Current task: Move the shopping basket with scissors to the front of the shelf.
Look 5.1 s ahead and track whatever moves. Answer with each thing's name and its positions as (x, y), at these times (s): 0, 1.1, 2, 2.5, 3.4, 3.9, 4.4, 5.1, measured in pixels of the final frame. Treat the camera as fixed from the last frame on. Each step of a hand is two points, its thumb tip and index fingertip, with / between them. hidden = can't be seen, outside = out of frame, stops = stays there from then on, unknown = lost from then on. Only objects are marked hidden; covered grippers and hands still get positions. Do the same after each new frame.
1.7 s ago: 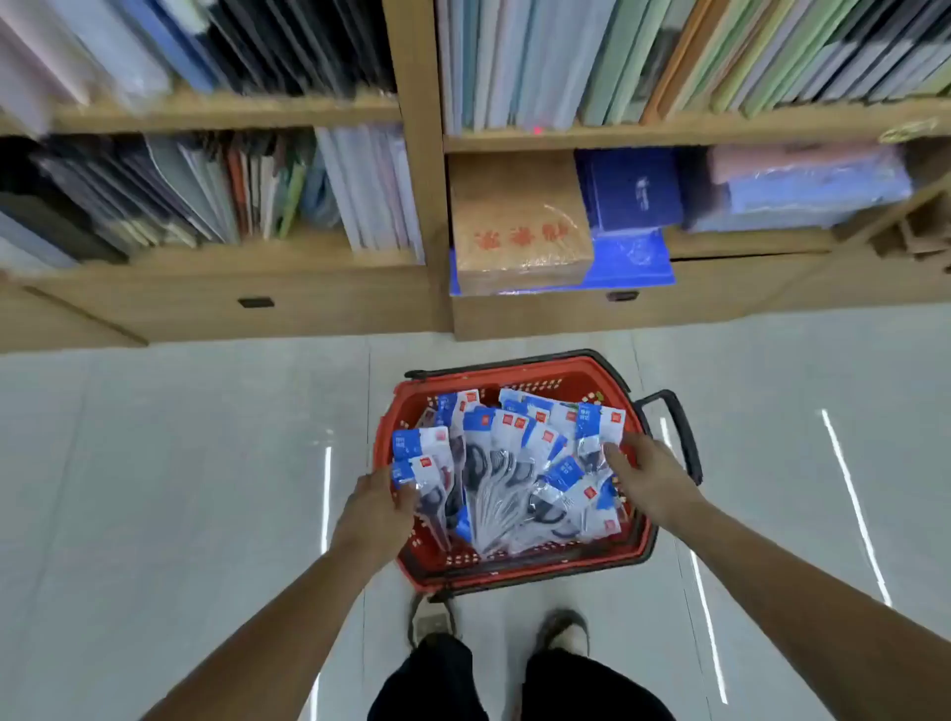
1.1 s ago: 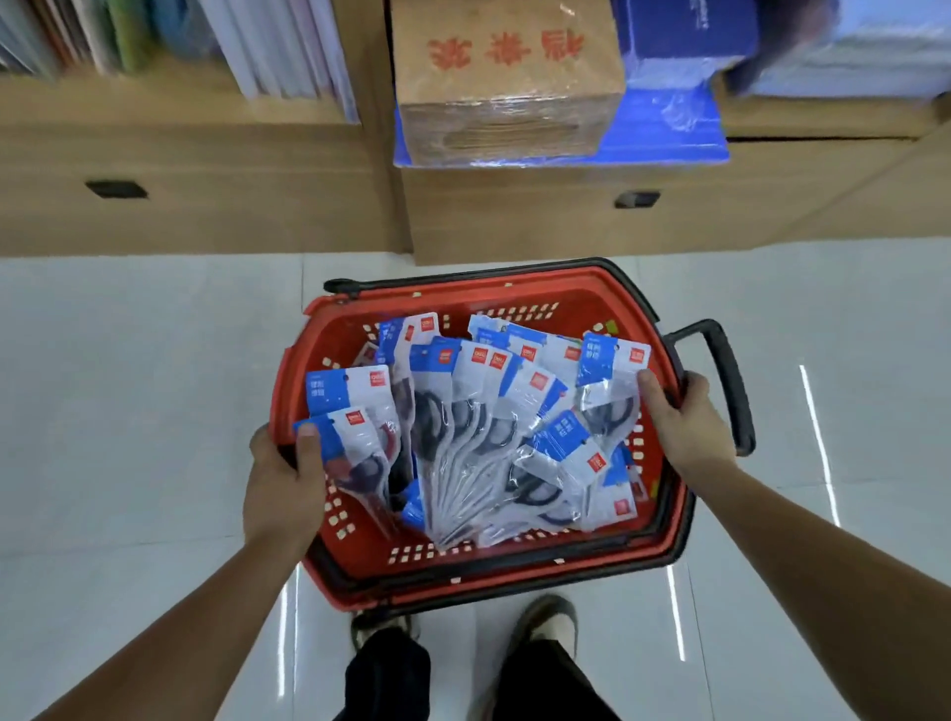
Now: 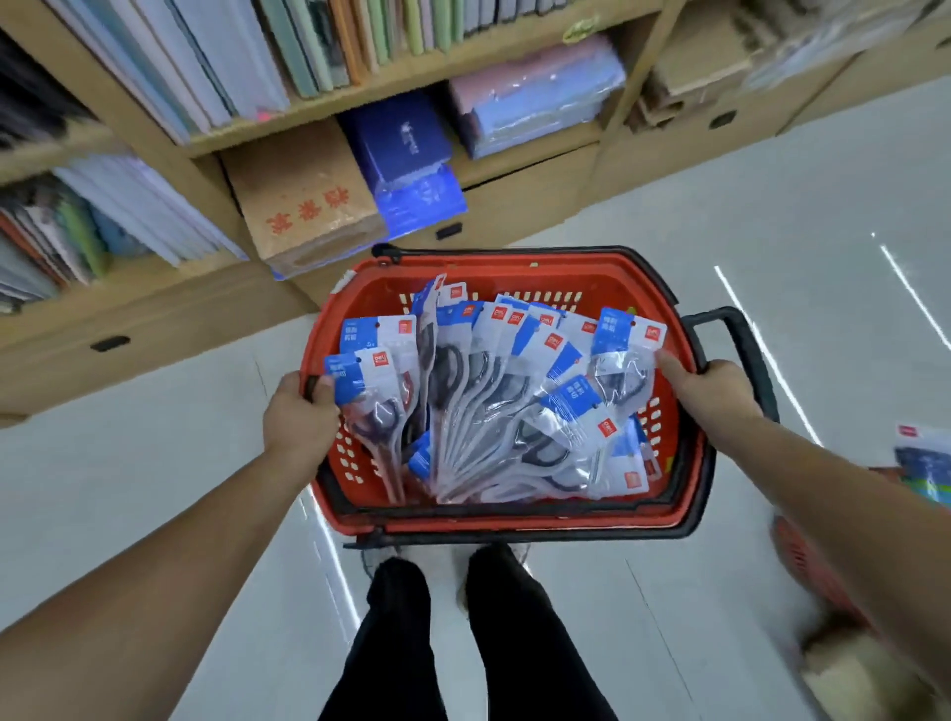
red shopping basket: (505, 395) outside outside outside outside outside outside outside
left hand: (326, 376)/(319, 380) outside outside outside outside outside outside outside
right hand: (655, 348)/(676, 386) outside outside outside outside outside outside outside

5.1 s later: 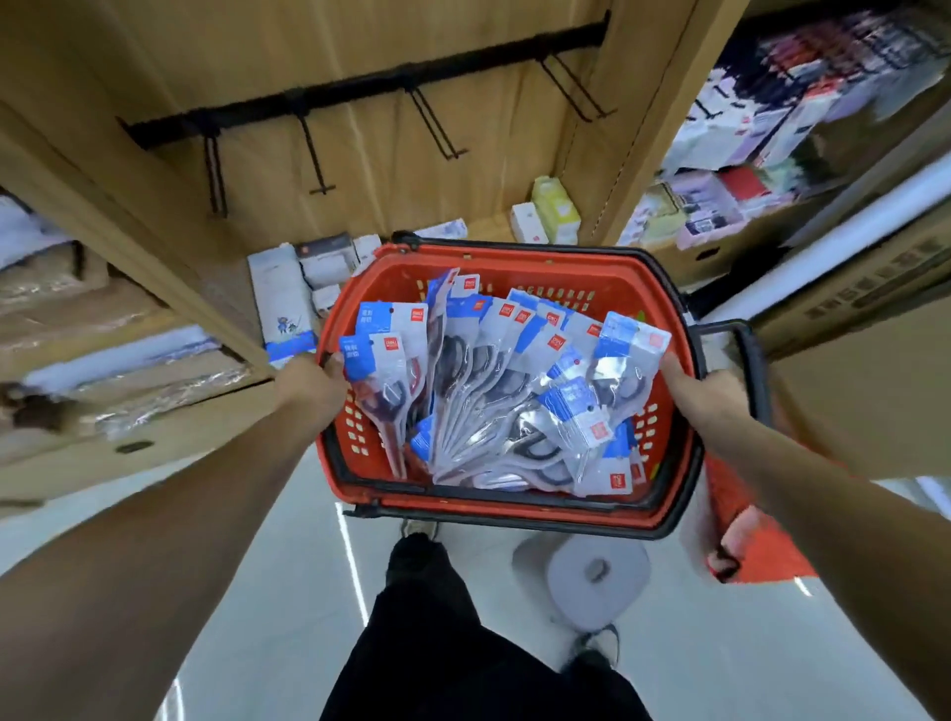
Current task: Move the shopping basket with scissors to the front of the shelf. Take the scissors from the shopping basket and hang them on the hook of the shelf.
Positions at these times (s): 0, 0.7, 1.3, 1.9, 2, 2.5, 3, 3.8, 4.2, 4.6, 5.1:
red shopping basket: (508, 387) (397, 459) (424, 436) (430, 419) (430, 421) (440, 425) stops
packaged scissors with blue and white card: (623, 372) (623, 372) (623, 372) (623, 372) (623, 372) (623, 372) (482, 408) (475, 399) (458, 401) (452, 406) (452, 413)
packaged scissors with blue and white card: (553, 428) (553, 428) (553, 428) (553, 428) (553, 428) (553, 428) (480, 431) (468, 412) (457, 407) (446, 400) (448, 411)
left hand: (334, 354)/(318, 372) (233, 524)/(240, 552) (309, 485)/(313, 501) (330, 446)/(328, 463) (331, 447)/(329, 463) (423, 412)/(411, 410) (471, 435)/(452, 415) (434, 376)/(432, 370) (429, 370)/(418, 381) (377, 412)/(379, 414) (410, 413)/(388, 417)
right hand: (666, 351)/(682, 388) (500, 356)/(534, 383) (480, 364)/(506, 379) (481, 357)/(494, 370) (482, 360)/(495, 370) (484, 385)/(483, 364) (471, 386)/(457, 352) (449, 353)/(442, 353) (435, 363)/(426, 361) (425, 352)/(421, 353) (429, 364)/(418, 359)

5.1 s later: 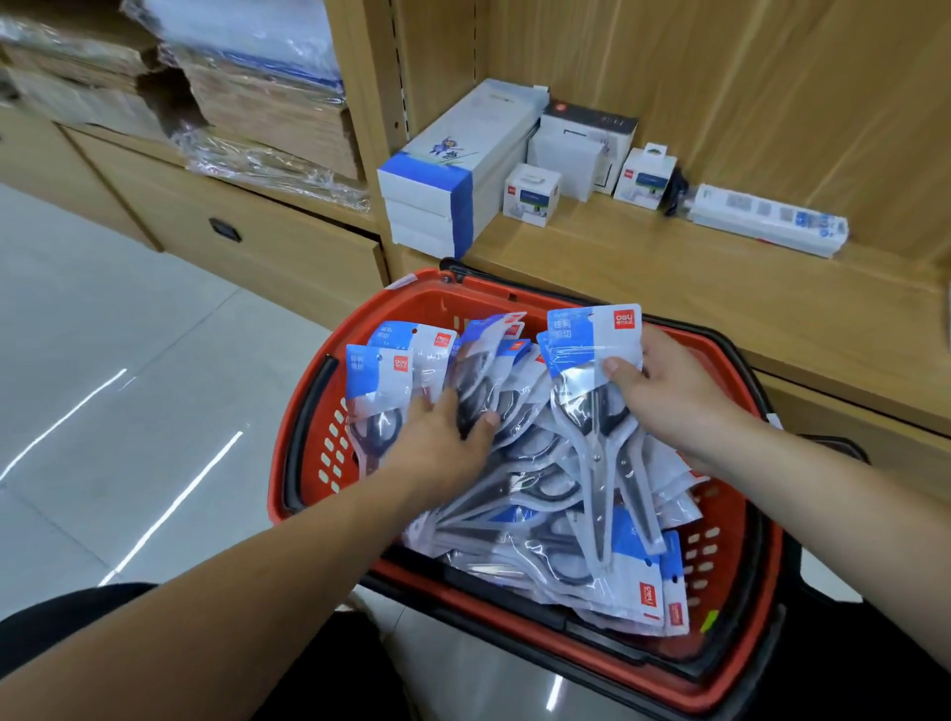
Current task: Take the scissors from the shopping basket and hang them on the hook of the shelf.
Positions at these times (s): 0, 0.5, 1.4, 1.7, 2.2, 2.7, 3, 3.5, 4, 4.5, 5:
packaged scissors with blue and white card: (609, 424) (612, 411) (684, 379) (718, 342) (847, 335) outside outside hidden hidden hidden hidden
packaged scissors with blue and white card: (596, 413) (598, 396) (661, 378) (670, 349) (759, 356) (927, 368) outside outside outside outside outside
packaged scissors with blue and white card: hidden (510, 386) (554, 345) (612, 351) (718, 359) (846, 357) outside outside outside outside outside
packaged scissors with blue and white card: (464, 384) (495, 392) (549, 352) (596, 344) (709, 354) (820, 348) outside outside outside outside outside
left hand: (495, 417)/(459, 398) (514, 369)/(487, 401) (548, 322)/(543, 318) (598, 321)/(591, 302) (732, 323)/(699, 316) (849, 299)/(823, 294) outside outside outside outside outside
right hand: (609, 357)/(596, 333) (617, 346)/(608, 323) (669, 333)/(680, 298) (678, 298)/(677, 260) (804, 276)/(767, 282) outside outside unknown

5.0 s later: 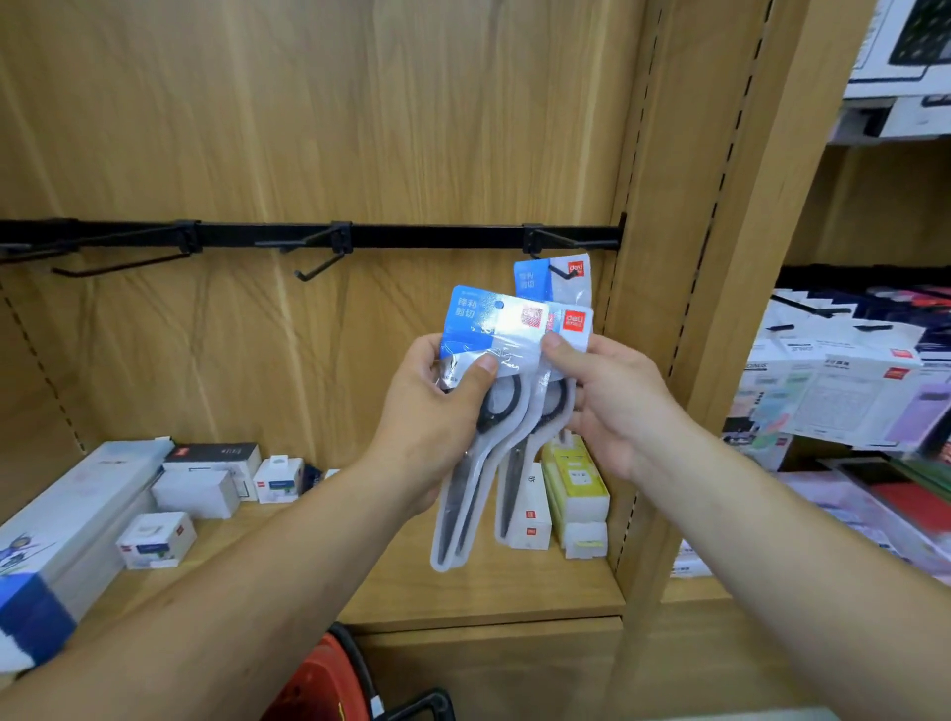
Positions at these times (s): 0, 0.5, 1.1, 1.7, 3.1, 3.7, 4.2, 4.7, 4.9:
packaged scissors with blue and white card: (547, 409) (579, 350) (568, 346) (558, 314) hidden hidden hidden hidden hidden
packaged scissors with blue and white card: (502, 413) (499, 394) (485, 396) (504, 397) (576, 361) (564, 349) hidden hidden hidden
packaged scissors with blue and white card: (484, 401) (483, 386) (473, 385) (482, 386) (503, 377) (560, 356) (554, 346) stops
left hand: (490, 353)/(477, 342) (487, 335)/(474, 326) (477, 339)/(462, 330) (483, 342)/(471, 329) (497, 310)/(502, 307) (545, 299)/(555, 308) (544, 294)/(523, 322) (440, 476)/(436, 482) (296, 672)/(293, 677)
right hand: (543, 343)/(536, 343) (590, 264)/(583, 282) (588, 268)/(582, 283) (574, 298)/(570, 311) (589, 281)/(590, 298) (602, 263)/(595, 296) (589, 268)/(596, 296) (447, 472)/(483, 502) (317, 651)/(358, 667)

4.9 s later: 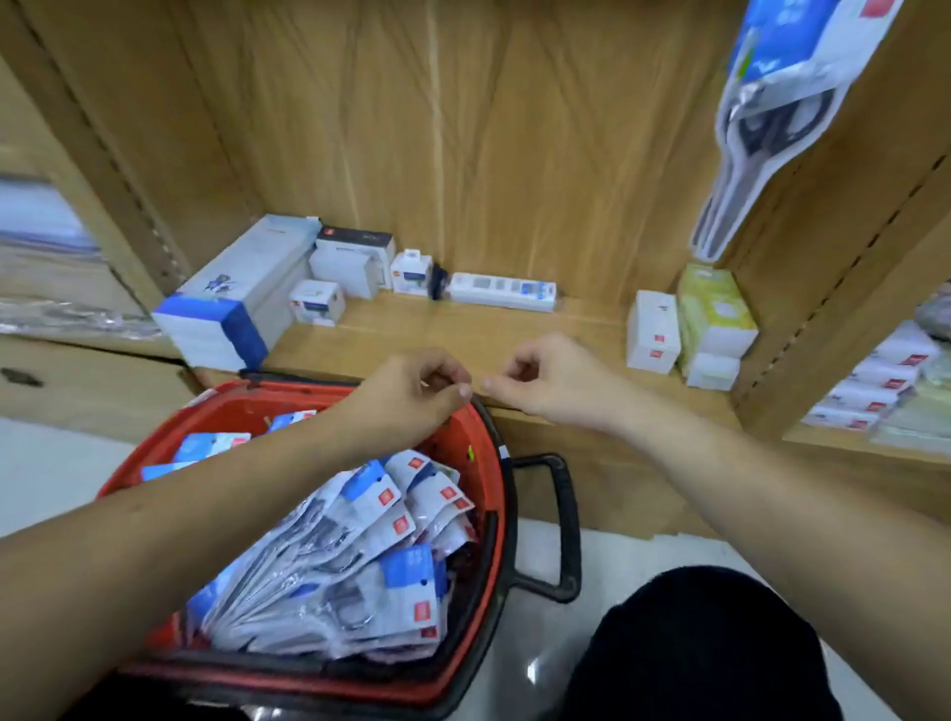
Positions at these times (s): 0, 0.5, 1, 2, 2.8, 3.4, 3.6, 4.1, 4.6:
packaged scissors with blue and white card: hidden (343, 516) (349, 516) (388, 452) (379, 439) (453, 375) (524, 351) (762, 201) (849, 101)
packaged scissors with blue and white card: hidden hidden (300, 503) (318, 506) (358, 439) (329, 408) (398, 361) (641, 205) (726, 119)
packaged scissors with blue and white card: hidden hidden hidden hidden (338, 452) (353, 412) (425, 375) (665, 211) (739, 140)
left hand: (464, 392)/(461, 396) (315, 517)/(309, 506) (318, 586)/(317, 497) (323, 512)/(294, 470) (365, 454)/(358, 415) (337, 402)/(345, 381) (394, 340)/(411, 335) (660, 171)/(663, 151) (746, 49)/(756, 47)
right hand: (482, 381)/(515, 402) (361, 492)/(391, 490) (361, 503)/(369, 492) (412, 416)/(411, 405) (378, 395)/(393, 379) (462, 358)/(460, 340) (533, 304)/(525, 309) (783, 133)/(785, 114) outside/(896, 2)

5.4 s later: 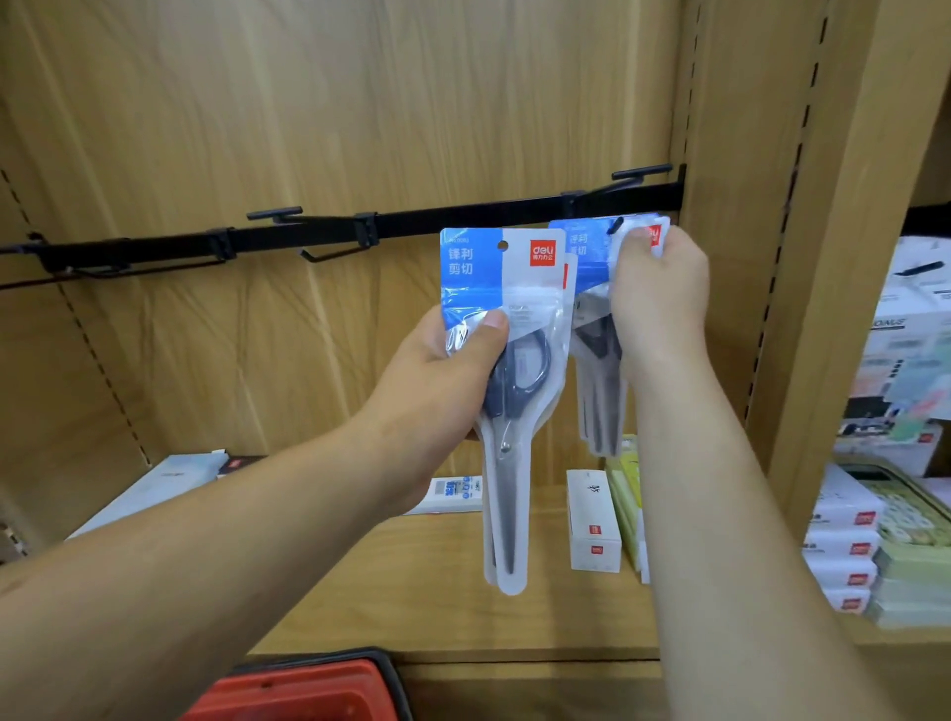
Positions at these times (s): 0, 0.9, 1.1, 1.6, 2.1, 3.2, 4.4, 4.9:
packaged scissors with blue and white card: (606, 320) (650, 227) hidden hidden hidden hidden hidden hidden
packaged scissors with blue and white card: (505, 372) (583, 346) (594, 328) (611, 327) (603, 314) hidden hidden hidden
packaged scissors with blue and white card: (528, 379) (682, 372) (734, 361) (772, 357) (674, 366) (608, 328) (511, 479) hidden
left hand: (497, 311)/(515, 310) (582, 302)/(595, 285) (599, 261)/(607, 254) (602, 234)/(608, 241) (574, 261)/(562, 295) (592, 242)/(586, 285) outside outside
right hand: (640, 225)/(627, 251) (686, 269)/(707, 290) (731, 257)/(753, 272) (782, 235)/(795, 251) (699, 251)/(690, 266) (624, 295)/(655, 233) outside outside

